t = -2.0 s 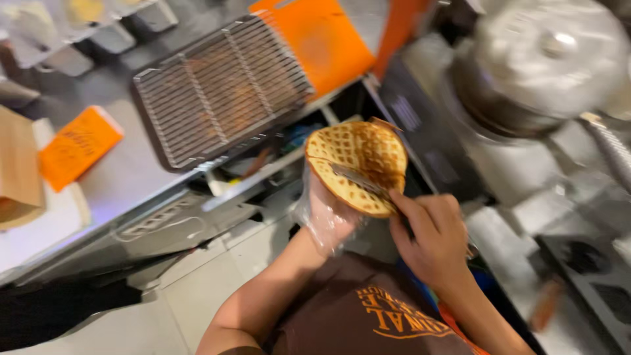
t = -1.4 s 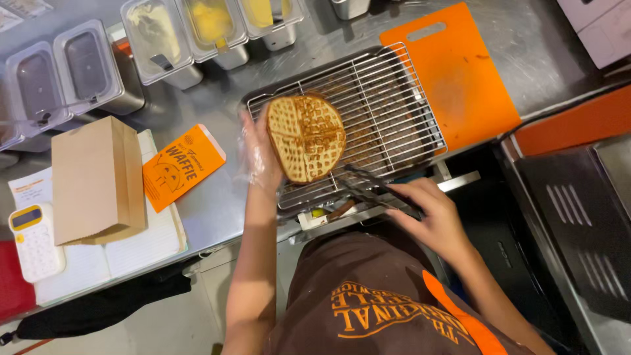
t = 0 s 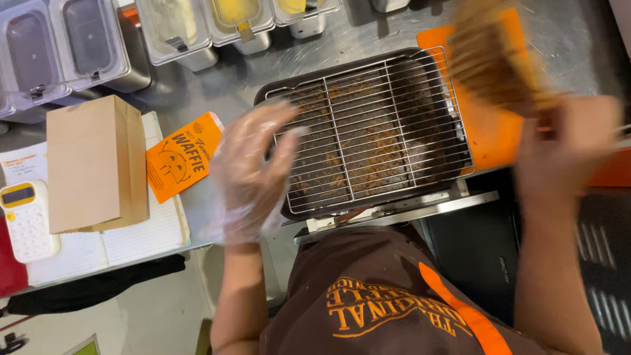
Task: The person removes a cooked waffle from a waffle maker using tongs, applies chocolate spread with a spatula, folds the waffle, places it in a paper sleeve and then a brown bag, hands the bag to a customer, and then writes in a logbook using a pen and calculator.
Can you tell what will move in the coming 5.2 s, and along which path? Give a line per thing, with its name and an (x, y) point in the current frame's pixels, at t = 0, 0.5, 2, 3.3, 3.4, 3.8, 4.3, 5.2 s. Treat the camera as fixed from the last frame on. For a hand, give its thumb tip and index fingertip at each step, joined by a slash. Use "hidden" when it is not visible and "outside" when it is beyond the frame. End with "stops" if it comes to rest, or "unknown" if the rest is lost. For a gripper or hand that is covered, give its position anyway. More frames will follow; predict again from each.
round golden waffle: (490, 54) (400, 144) (377, 162) (444, 128) (437, 133) (409, 149) (394, 162) (471, 109)
metal tongs: (532, 94) (463, 165) (418, 164) (489, 142) (483, 147) (462, 163) (438, 171) (479, 138)
left hand: (295, 133)/(291, 116) (262, 141)/(261, 125) (346, 160)/(314, 118) (302, 192)/(284, 170) (286, 190)/(270, 171) (291, 175)/(277, 158) (303, 165)/(296, 152) (339, 147)/(309, 113)
right hand: (529, 120)/(538, 118) (473, 166)/(484, 164) (430, 185)/(443, 182) (454, 186)/(465, 175) (477, 173)/(490, 163) (460, 192)/(469, 181) (456, 189)/(468, 185) (488, 164)/(501, 161)

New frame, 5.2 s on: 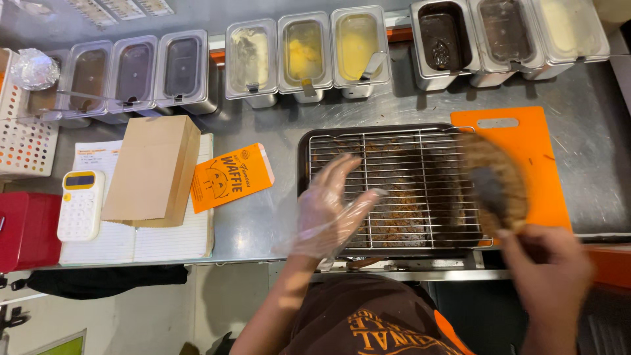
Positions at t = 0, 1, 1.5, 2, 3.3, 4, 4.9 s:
round golden waffle: (496, 185) (530, 194) (529, 188) hidden (428, 204) (617, 177) outside
metal tongs: (501, 212) (528, 215) (527, 213) hidden (463, 227) (594, 218) (613, 212)
left hand: (375, 195)/(355, 162) (365, 210)/(356, 180) (334, 202)/(326, 181) (327, 193)/(322, 175) (405, 194)/(404, 171) (341, 171)/(340, 150) (326, 171)/(327, 156)
right hand: (507, 238)/(520, 238) (496, 232)/(510, 223) (506, 225)/(521, 223) unknown

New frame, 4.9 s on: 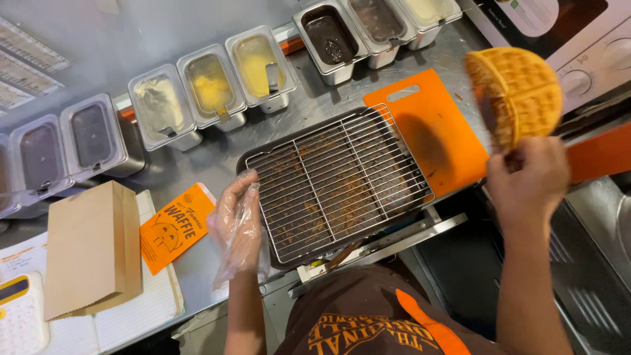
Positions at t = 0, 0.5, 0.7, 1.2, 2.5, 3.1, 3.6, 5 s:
round golden waffle: (515, 97) (472, 111) (358, 202) (370, 169) (334, 189) (322, 169) (324, 160) (322, 84)
metal tongs: (498, 138) (469, 143) (395, 195) (410, 160) (367, 208) (400, 226) (430, 95) (445, 93)
chocolate spreading spatula: (368, 56) (368, 56) (368, 56) (368, 56) (368, 56) (368, 56) (368, 56) (370, 23)
left hand: (257, 187)/(253, 173) (254, 190)/(252, 179) (261, 189)/(261, 177) (263, 187)/(266, 177) (293, 145)/(316, 149) (295, 166)/(317, 156) (295, 149)/(318, 146) (286, 74)/(310, 58)
right hand: (480, 159)/(493, 165) (462, 168)/(472, 168) (418, 200)/(430, 194) (425, 184)/(437, 182) (388, 220)/(401, 218) (411, 241)/(410, 231) (416, 112)/(434, 75) (388, 17)/(388, 20)

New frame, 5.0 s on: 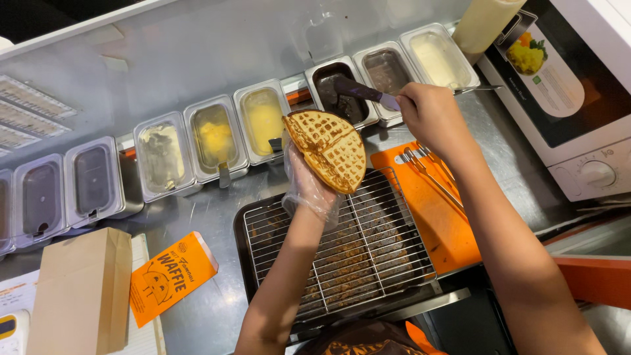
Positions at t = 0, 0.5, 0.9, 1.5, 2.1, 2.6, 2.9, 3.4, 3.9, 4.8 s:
round golden waffle: (326, 150) (322, 143) (325, 136) (329, 205) (333, 163) (309, 126) (299, 132) (303, 145) (338, 249) (341, 259)
chocolate spreading spatula: (381, 98) (384, 95) (372, 120) (399, 223) (385, 158) (368, 95) (366, 123) (385, 151) (409, 242) (385, 279)
left hand: (290, 139)/(317, 122) (285, 130)/(312, 116) (284, 128)/(315, 113) (282, 194)/(317, 178) (286, 153)/(319, 133) (266, 122)/(293, 99) (256, 140)/(282, 111) (258, 154)/(288, 128) (301, 219)/(322, 213) (329, 235)/(332, 215)
right hand: (398, 99)/(399, 100) (400, 98)/(400, 98) (394, 127)/(393, 124) (437, 255)/(430, 237) (412, 182)/(401, 177) (388, 114)/(381, 113) (385, 144)/(381, 132) (420, 173)/(411, 160) (434, 270)/(431, 257) (412, 307)/(404, 286)

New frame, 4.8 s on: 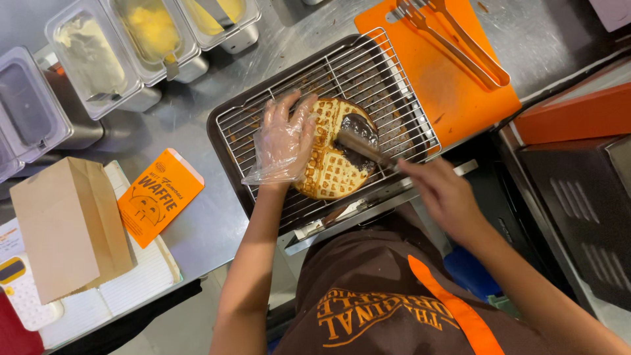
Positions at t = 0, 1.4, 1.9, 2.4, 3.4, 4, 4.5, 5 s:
chocolate spreading spatula: (382, 158) (377, 128) (377, 145) (379, 126) (370, 159) (365, 207) (357, 203) (367, 209)
right hand: (413, 182)/(403, 161) (408, 154)/(393, 134) (407, 164)/(393, 145) (406, 152)/(390, 132) (400, 186)/(381, 166) (399, 226)/(383, 204) (391, 224)/(371, 204) (415, 238)/(388, 215)

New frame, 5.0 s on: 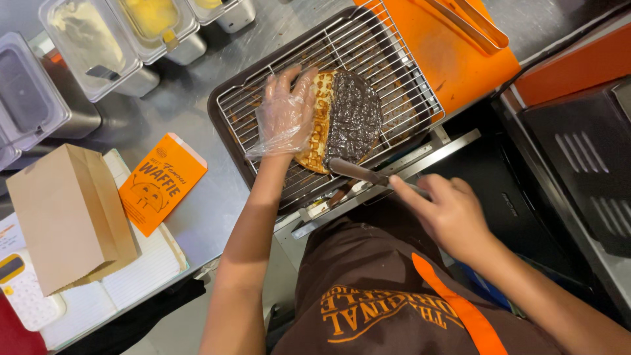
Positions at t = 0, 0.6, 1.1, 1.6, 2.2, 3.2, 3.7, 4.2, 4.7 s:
round golden waffle: (333, 120) (333, 120) (333, 120) (333, 120) (337, 118) (359, 108) (357, 114) stops
chocolate spreading spatula: (376, 177) (395, 170) (381, 99) (383, 97) (428, 123) (439, 114) outside outside hidden
left hand: (311, 94)/(314, 72) (312, 96)/(314, 72) (311, 96)/(312, 70) (312, 96)/(314, 69) (308, 102)/(280, 91) (377, 134)/(369, 103) (355, 129)/(338, 103) (247, 184)/(262, 153) (356, 187)/(401, 162)
right hand: (426, 203)/(398, 179) (437, 197)/(420, 175) (413, 126)/(393, 106) (420, 113)/(395, 99) (468, 148)/(448, 122) (480, 141)/(461, 111) outside outside (450, 138)/(446, 144)

